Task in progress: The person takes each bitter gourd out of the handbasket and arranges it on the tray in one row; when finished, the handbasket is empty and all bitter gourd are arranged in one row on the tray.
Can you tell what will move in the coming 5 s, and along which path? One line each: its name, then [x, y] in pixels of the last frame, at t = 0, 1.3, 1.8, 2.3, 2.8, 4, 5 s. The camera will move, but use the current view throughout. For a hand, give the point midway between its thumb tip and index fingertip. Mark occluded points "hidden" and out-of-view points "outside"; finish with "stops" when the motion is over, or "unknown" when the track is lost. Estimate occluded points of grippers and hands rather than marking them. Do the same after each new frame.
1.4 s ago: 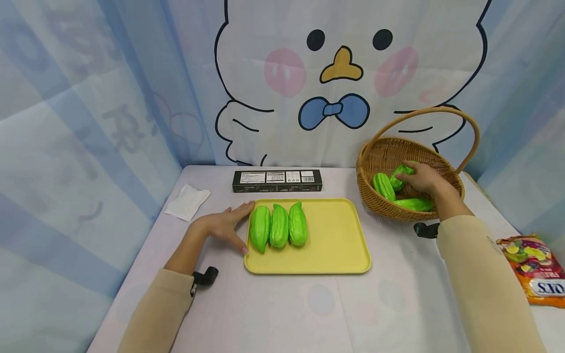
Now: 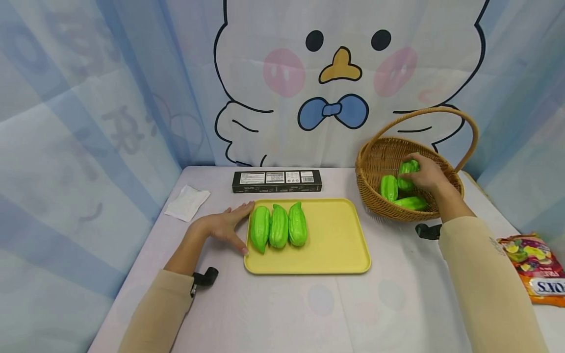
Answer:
green bitter gourd: [407, 176] [396, 160] [385, 161] [362, 169] [338, 185] [318, 218] [315, 222]
right hand: [402, 167] [392, 156] [384, 160] [362, 168] [337, 183] [315, 215] [311, 215]

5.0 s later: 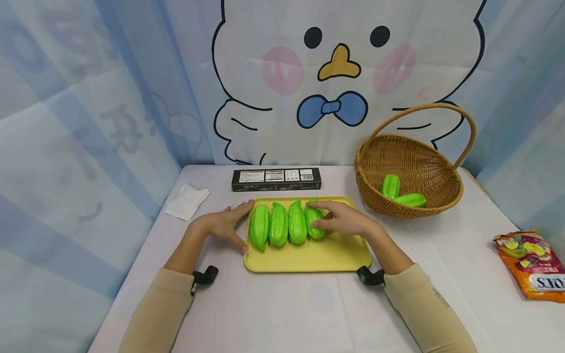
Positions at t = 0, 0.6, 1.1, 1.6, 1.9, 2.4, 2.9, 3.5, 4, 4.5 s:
right hand: [311, 213] [312, 212] [312, 214] [311, 215] [311, 214] [322, 198] [348, 173] [386, 154] [390, 159] [386, 171]

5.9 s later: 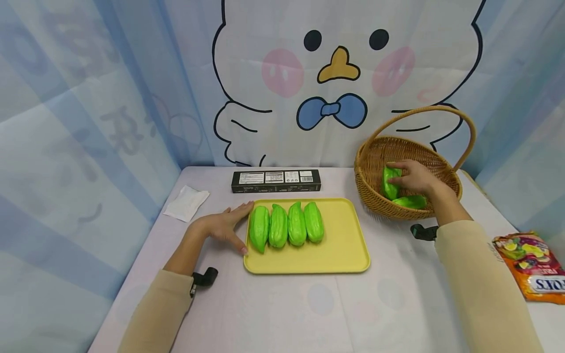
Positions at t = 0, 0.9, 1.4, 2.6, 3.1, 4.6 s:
green bitter gourd: [392, 182] [395, 158] [384, 167] [336, 197] [334, 208] [333, 221]
right hand: [386, 173] [393, 149] [384, 156] [334, 191] [331, 200] [330, 212]

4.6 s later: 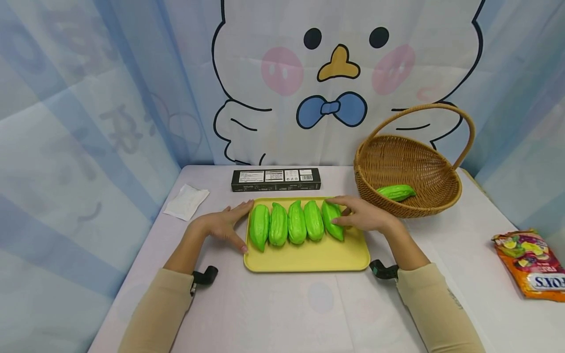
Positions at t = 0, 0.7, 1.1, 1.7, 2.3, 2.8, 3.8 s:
right hand: [330, 210] [330, 211] [330, 211] [329, 211] [334, 195] [381, 162] [400, 171]

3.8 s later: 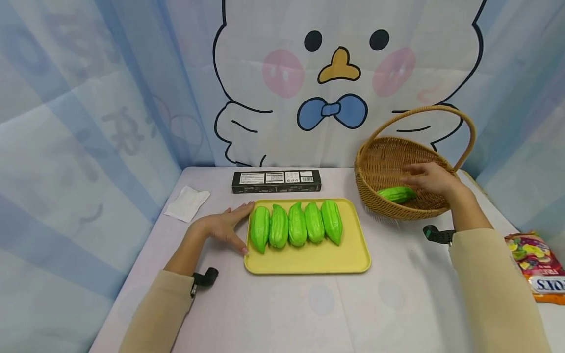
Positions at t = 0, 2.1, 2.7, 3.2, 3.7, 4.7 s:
green bitter gourd: [396, 194] [399, 164] [395, 166] [374, 179] [357, 190] [351, 217]
right hand: [400, 173] [397, 153] [393, 158] [370, 174] [352, 186] [344, 209]

